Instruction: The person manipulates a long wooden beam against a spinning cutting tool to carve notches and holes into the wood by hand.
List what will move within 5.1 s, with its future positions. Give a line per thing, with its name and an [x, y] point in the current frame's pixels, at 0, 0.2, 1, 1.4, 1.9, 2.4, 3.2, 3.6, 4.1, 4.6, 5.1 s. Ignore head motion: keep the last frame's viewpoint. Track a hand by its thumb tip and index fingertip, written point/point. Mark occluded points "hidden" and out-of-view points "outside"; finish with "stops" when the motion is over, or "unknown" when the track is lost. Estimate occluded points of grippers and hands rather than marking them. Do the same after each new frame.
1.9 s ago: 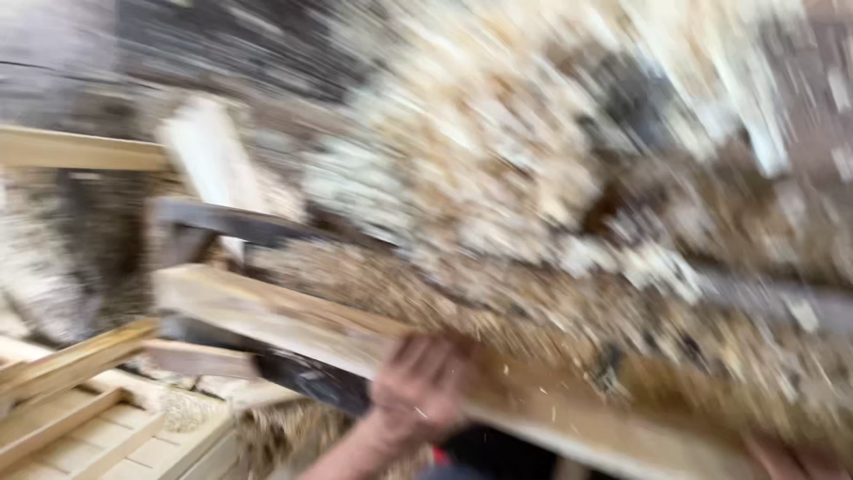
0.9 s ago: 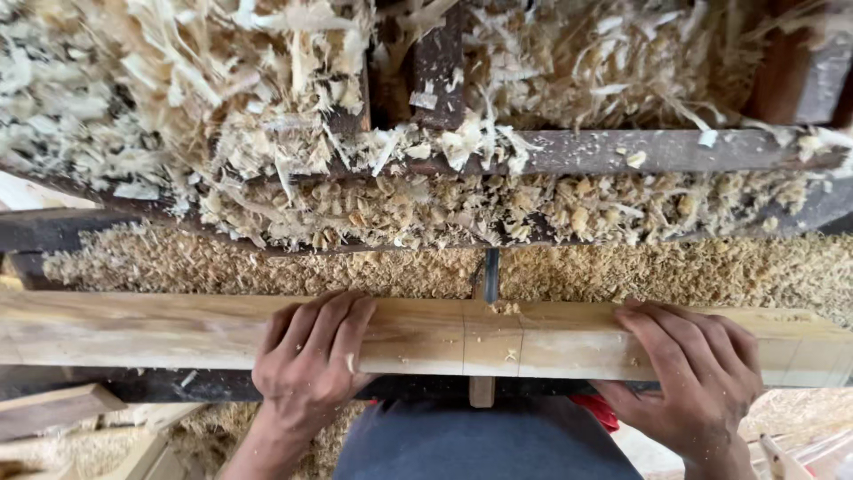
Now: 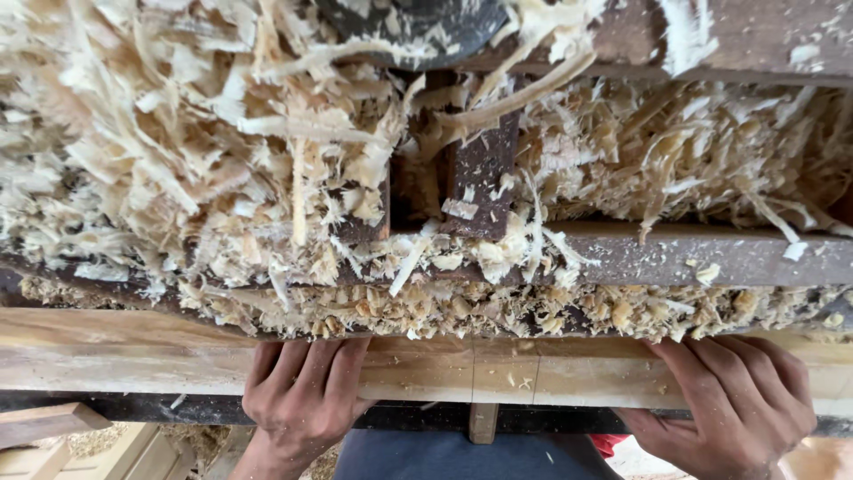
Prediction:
long pale wooden beam: [453, 371] [454, 366] [461, 373] [462, 370] [460, 390] [465, 379] [470, 374] [475, 360] [462, 353] [464, 361] [456, 369]
left hand: [393, 369]/[357, 325] [399, 367]/[356, 322] [374, 348]/[372, 325] [379, 345]/[369, 325] [393, 361]/[378, 329] [387, 347]/[383, 331] [392, 352]/[382, 326] [431, 371]/[384, 314] [400, 340]/[368, 306] [382, 332]/[382, 317] [397, 355]/[366, 318]
right hand: [622, 380]/[665, 341] [622, 369]/[667, 330] [630, 395]/[664, 354] [639, 381]/[676, 341] [636, 396]/[672, 356] [649, 410]/[677, 361] [654, 379]/[685, 340] [647, 368]/[690, 330] [627, 381]/[677, 337] [633, 386]/[676, 353] [619, 388]/[661, 351]

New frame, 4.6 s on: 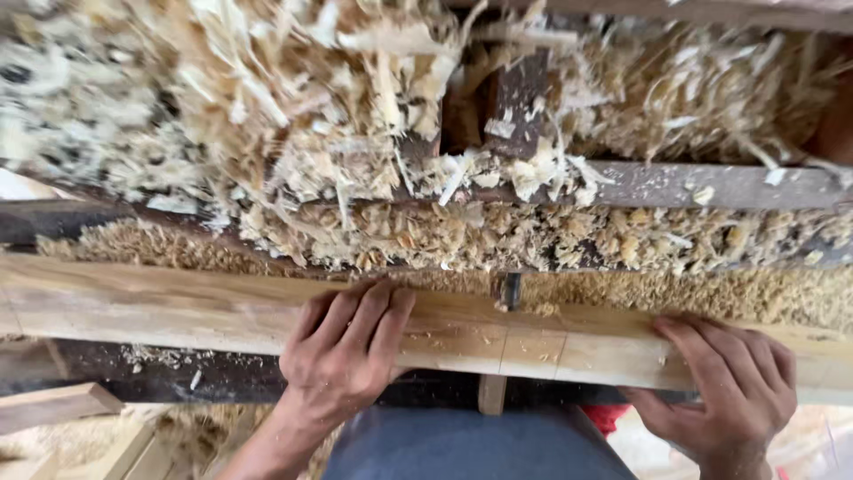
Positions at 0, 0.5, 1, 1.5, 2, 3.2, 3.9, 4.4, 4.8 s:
long pale wooden beam: [473, 333] [466, 340] [453, 336] [470, 330] [478, 327] [491, 387] [607, 380] [593, 366] [618, 347]
left hand: [397, 302]/[396, 289] [410, 327]/[380, 293] [398, 326]/[365, 286] [422, 326]/[382, 284] [421, 296]/[397, 276] [234, 407]/[131, 340] [421, 386]/[387, 355] [452, 409]/[393, 338] [474, 388]/[422, 319]
right hand: [632, 356]/[669, 322] [619, 355]/[656, 318] [597, 354]/[638, 314] [613, 343]/[657, 305] [633, 331]/[679, 295] [614, 378]/[648, 339] [583, 407]/[634, 357] [585, 392]/[625, 348] [620, 376]/[659, 332]

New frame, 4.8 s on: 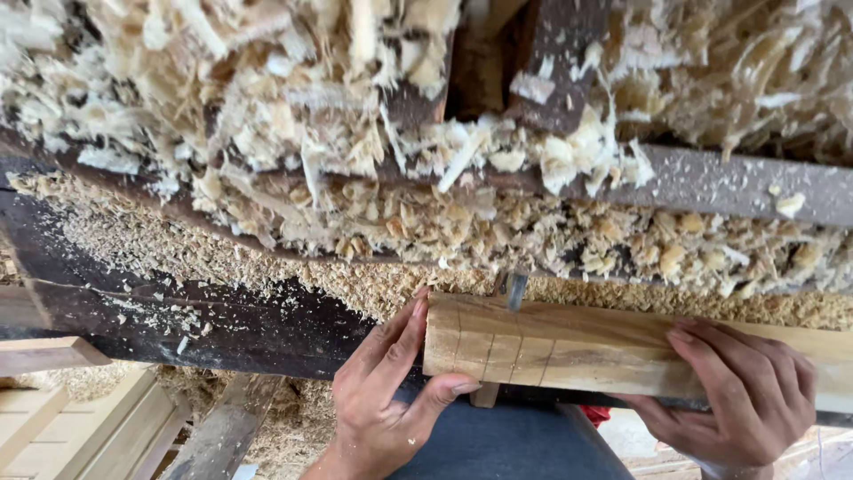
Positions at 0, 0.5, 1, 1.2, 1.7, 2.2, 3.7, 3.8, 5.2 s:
long pale wooden beam: [633, 353] [636, 343] [647, 339] [654, 337] [685, 336] [660, 348] [663, 345] [662, 352] [664, 355]
left hand: [471, 382]/[421, 304] [472, 375]/[423, 303] [475, 373]/[425, 298] [474, 364]/[431, 300] [474, 350]/[432, 281] [486, 380]/[437, 312] [499, 371]/[452, 303] [503, 374]/[456, 305] [511, 379]/[464, 312]
right hand: [628, 379]/[678, 338] [637, 373]/[682, 329] [630, 364]/[683, 320] [632, 361]/[691, 317] [633, 354]/[697, 308] [646, 373]/[695, 330] [663, 371]/[711, 327] [662, 367]/[710, 324] [674, 389]/[715, 334]

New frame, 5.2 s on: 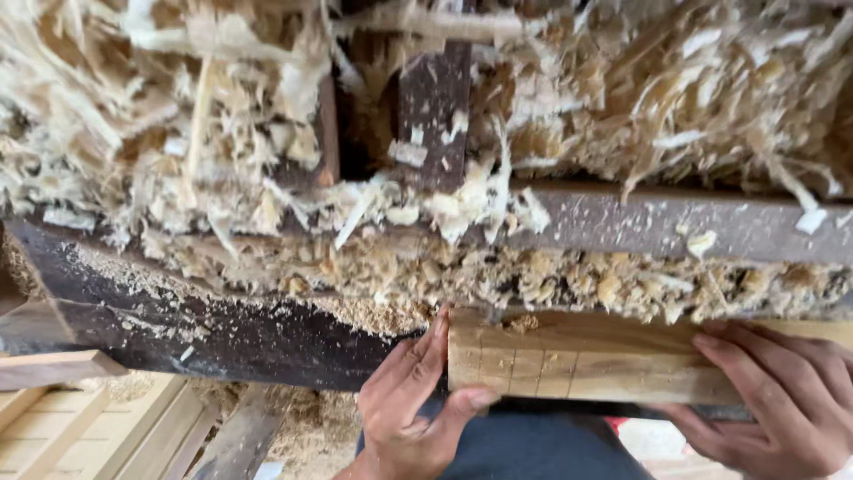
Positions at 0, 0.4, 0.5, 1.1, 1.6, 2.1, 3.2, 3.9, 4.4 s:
long pale wooden beam: [649, 363] [648, 361] [647, 362] [661, 388] [658, 357] [657, 360] [679, 358] [669, 347] [653, 373]
left hand: [490, 387]/[443, 321] [489, 383]/[442, 317] [489, 380]/[442, 318] [495, 400]/[453, 332] [503, 392]/[457, 324] [501, 386]/[456, 321] [457, 346]/[449, 300] [433, 336]/[441, 294] [430, 347]/[428, 308]
right hand: [670, 395]/[708, 339] [671, 393]/[715, 340] [673, 393]/[719, 341] [675, 393]/[719, 347] [686, 399]/[721, 339] [686, 401]/[728, 338] [579, 369]/[627, 324] [567, 359]/[615, 316] [549, 366]/[592, 326]

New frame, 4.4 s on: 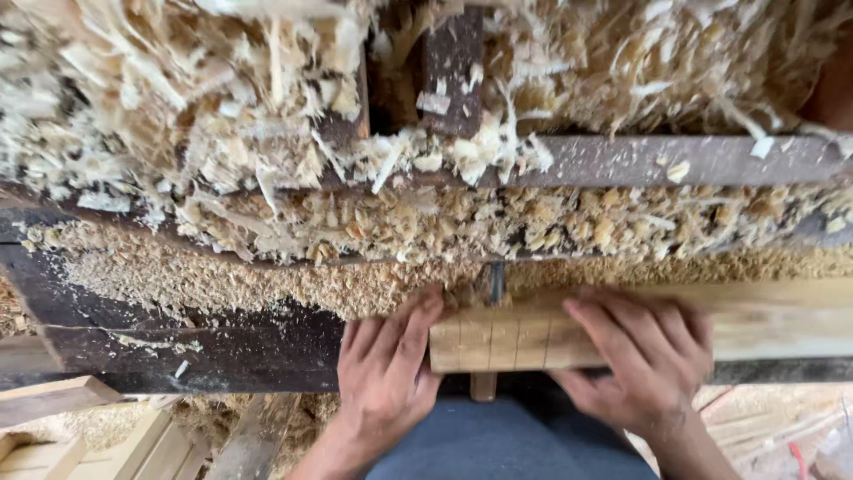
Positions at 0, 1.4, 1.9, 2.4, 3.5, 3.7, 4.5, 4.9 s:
long pale wooden beam: [640, 327] [653, 317] [645, 316] [656, 310] [759, 366] [790, 455] [301, 281] [298, 355]
left hand: [431, 329]/[429, 286] [433, 328]/[441, 272] [425, 304]/[432, 265] [451, 324]/[456, 271] [424, 345]/[432, 337] [438, 440]/[452, 459] outside [273, 417]/[275, 360]
right hand: [544, 336]/[581, 293] [569, 338]/[607, 291] [544, 325]/[584, 283] [583, 328]/[621, 283] [768, 455]/[735, 432] outside/[810, 393] [638, 458]/[651, 365] [669, 404]/[701, 355]

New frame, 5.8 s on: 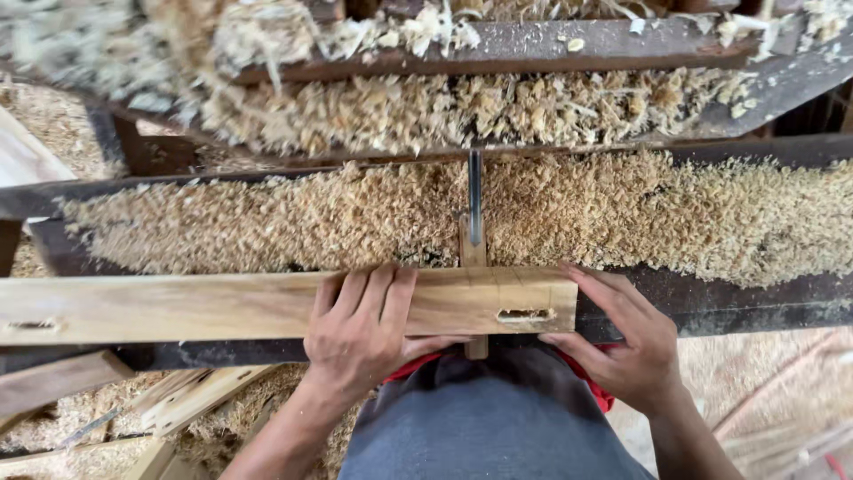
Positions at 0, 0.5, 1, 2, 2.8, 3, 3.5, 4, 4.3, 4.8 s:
long pale wooden beam: [273, 307] [270, 263] [275, 280] [265, 259] [254, 277] [267, 268] [276, 272] [274, 260] [266, 268] [281, 259]
left hand: [460, 337]/[403, 257] [394, 295]/[343, 243] [390, 299]/[341, 254] [400, 275]/[342, 221] [398, 295]/[351, 239] [398, 292]/[352, 239] [403, 282]/[352, 238] [407, 273]/[350, 230] [405, 279]/[357, 224] [412, 273]/[363, 228]
right hand: [544, 336]/[572, 270] [490, 310]/[513, 240] [490, 301]/[518, 242] [492, 284]/[518, 222] [499, 303]/[522, 241] [505, 300]/[522, 238] [507, 291]/[532, 238] [512, 274]/[538, 222] [499, 284]/[524, 224] [514, 286]/[539, 234]

